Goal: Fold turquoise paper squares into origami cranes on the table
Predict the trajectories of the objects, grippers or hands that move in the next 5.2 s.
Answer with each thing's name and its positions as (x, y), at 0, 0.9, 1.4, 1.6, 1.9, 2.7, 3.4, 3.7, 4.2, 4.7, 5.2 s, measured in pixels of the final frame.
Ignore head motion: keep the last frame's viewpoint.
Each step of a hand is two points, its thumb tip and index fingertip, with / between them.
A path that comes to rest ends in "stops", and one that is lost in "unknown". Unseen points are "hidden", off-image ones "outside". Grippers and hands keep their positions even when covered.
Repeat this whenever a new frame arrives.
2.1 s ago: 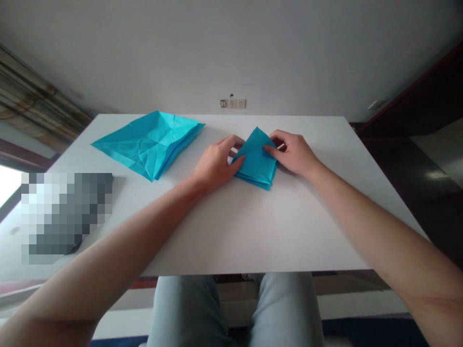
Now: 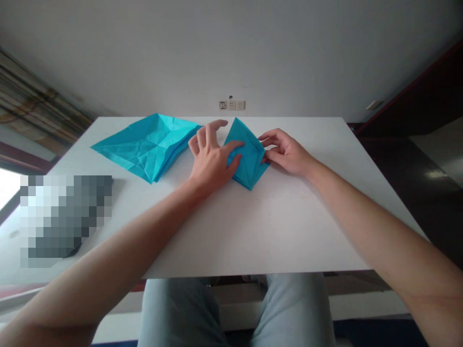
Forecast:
small folded turquoise origami paper: (247, 155) (249, 149) (250, 151) (247, 151) (248, 151) (249, 150) (248, 147) (248, 146) (248, 144) (248, 145) (244, 151)
left hand: (242, 154)/(244, 145) (238, 166)/(246, 166) (250, 171)/(250, 168) (250, 173)/(252, 170) (251, 173)/(253, 168) (248, 162)/(242, 162) (244, 156)/(244, 152) (240, 156)/(242, 144) (248, 165)/(248, 150) (258, 179)/(251, 156) (249, 163)/(242, 152)
right hand: (260, 157)/(259, 141) (258, 162)/(257, 132) (258, 159)/(262, 126) (255, 166)/(261, 122) (256, 166)/(262, 122) (258, 158)/(257, 151) (259, 154)/(262, 152) (256, 156)/(260, 156) (255, 163)/(252, 148) (279, 129)/(260, 134) (264, 158)/(255, 139)

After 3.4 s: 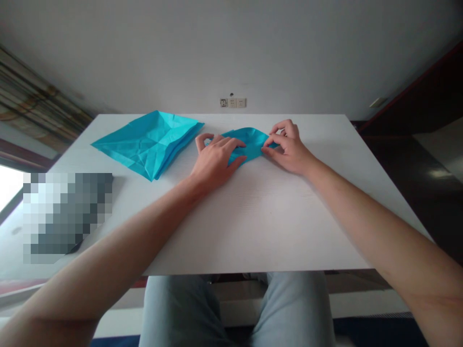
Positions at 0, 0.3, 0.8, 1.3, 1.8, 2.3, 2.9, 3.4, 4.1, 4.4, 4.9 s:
small folded turquoise origami paper: (249, 145) (249, 144) (248, 142) (249, 143) (245, 149) (246, 155) (246, 157) (249, 158) (252, 164) stops
left hand: (245, 154)/(244, 150) (241, 154)/(242, 142) (248, 163)/(249, 148) (258, 178)/(252, 154) (250, 161)/(243, 150) (241, 165)/(241, 164) (245, 168)/(240, 169) (254, 165)/(249, 164) (249, 185)/(262, 175) (246, 176)/(250, 172) (256, 178)/(255, 179)
right hand: (260, 152)/(263, 150) (257, 154)/(261, 154) (256, 161)/(253, 146) (281, 126)/(261, 131) (265, 156)/(256, 137) (261, 161)/(252, 145) (260, 170)/(259, 162) (262, 168)/(260, 164) (257, 158)/(254, 146) (256, 160)/(254, 150) (259, 156)/(257, 151)

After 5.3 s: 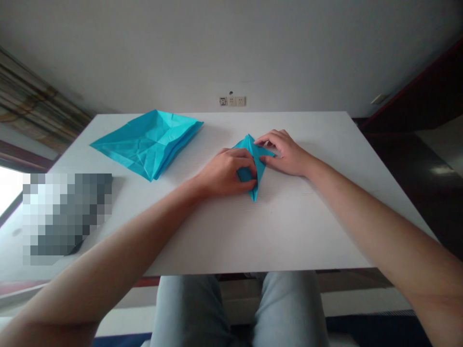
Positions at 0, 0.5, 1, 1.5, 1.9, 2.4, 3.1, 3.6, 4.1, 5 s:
small folded turquoise origami paper: (252, 162) (254, 161) (252, 165) (252, 165) (251, 164) (252, 166) (250, 160) (247, 156) (258, 165) (251, 150)
left hand: (252, 180)/(254, 179) (250, 189)/(254, 173) (256, 191)/(257, 152) (259, 194)/(254, 149) (259, 201)/(253, 148) (259, 202)/(254, 153) (244, 160)/(236, 144) (250, 163)/(242, 155) (252, 173)/(250, 160) (234, 152)/(241, 149)
right hand: (259, 160)/(253, 147) (260, 169)/(248, 149) (255, 169)/(248, 150) (254, 180)/(245, 148) (254, 187)/(245, 146) (252, 157)/(245, 144) (264, 174)/(249, 155) (259, 161)/(256, 157) (259, 155)/(270, 151) (269, 151)/(269, 154)

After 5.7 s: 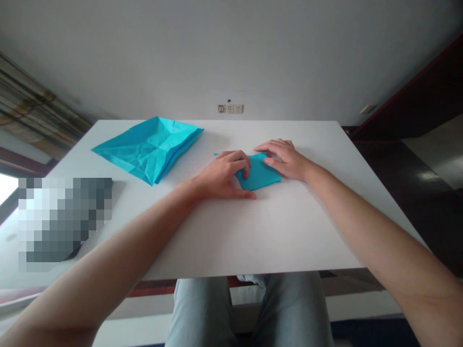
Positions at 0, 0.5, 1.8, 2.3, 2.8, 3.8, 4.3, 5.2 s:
small folded turquoise origami paper: (256, 172) (247, 165) (249, 166) (249, 163) (246, 164) (244, 163) (245, 164) (247, 157)
left hand: (253, 196)/(245, 180) (236, 169)/(244, 160) (243, 170)/(255, 161) (246, 175)/(260, 166) (246, 177)/(256, 154) (242, 167)/(245, 141) (244, 168)/(251, 161) (245, 173)/(246, 165)
right hand: (261, 159)/(253, 153) (259, 174)/(256, 158) (261, 170)/(256, 161) (263, 170)/(258, 162) (259, 169)/(254, 157) (256, 171)/(248, 147) (257, 175)/(257, 128) (257, 161)/(254, 149)

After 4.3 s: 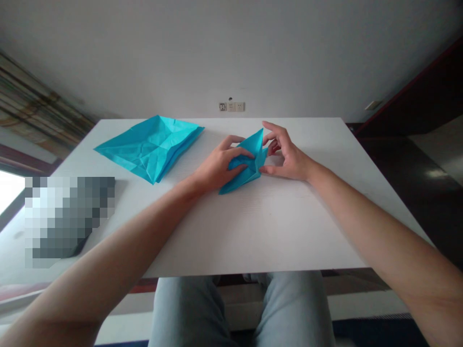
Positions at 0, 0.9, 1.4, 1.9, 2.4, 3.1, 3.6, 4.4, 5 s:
small folded turquoise origami paper: (246, 162) (248, 155) (249, 151) (252, 155) (254, 156) (257, 161) (258, 164) (262, 162) (260, 165)
left hand: (245, 166)/(252, 159) (246, 171)/(247, 163) (244, 166)/(245, 162) (247, 172)/(242, 137) (247, 172)/(239, 139) (255, 180)/(249, 151) (255, 180)/(254, 163) (255, 179)/(256, 162) (252, 171)/(257, 159)
right hand: (258, 173)/(258, 125) (258, 159)/(255, 147) (260, 154)/(259, 147) (264, 155)/(269, 149) (271, 141)/(269, 133) (258, 149)/(263, 139) (256, 150)/(263, 147) (273, 138)/(275, 142) (269, 157)/(271, 158)

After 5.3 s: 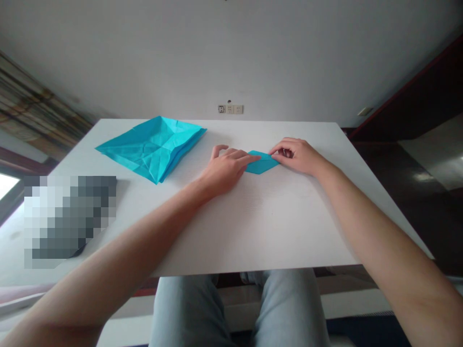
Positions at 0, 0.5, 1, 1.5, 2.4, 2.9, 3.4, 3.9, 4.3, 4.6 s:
small folded turquoise origami paper: (260, 163) (261, 162) (258, 165) (256, 164) (250, 158) (255, 163) (251, 170) (266, 169) (282, 168) (282, 170)
left hand: (244, 164)/(259, 160) (256, 178)/(253, 170) (241, 168)/(256, 168) (251, 172)/(255, 172) (246, 159)/(235, 140) (254, 158)/(247, 138) (251, 139)/(242, 142) (252, 140)/(244, 139) (251, 141)/(243, 141) (249, 145)/(240, 130)
right hand: (270, 158)/(269, 157) (274, 149)/(269, 147) (267, 166)/(262, 157) (261, 168)/(253, 153) (259, 165)/(255, 141) (259, 161)/(257, 137) (257, 168)/(253, 144) (263, 157)/(258, 153) (270, 151)/(263, 140) (271, 153)/(265, 141)

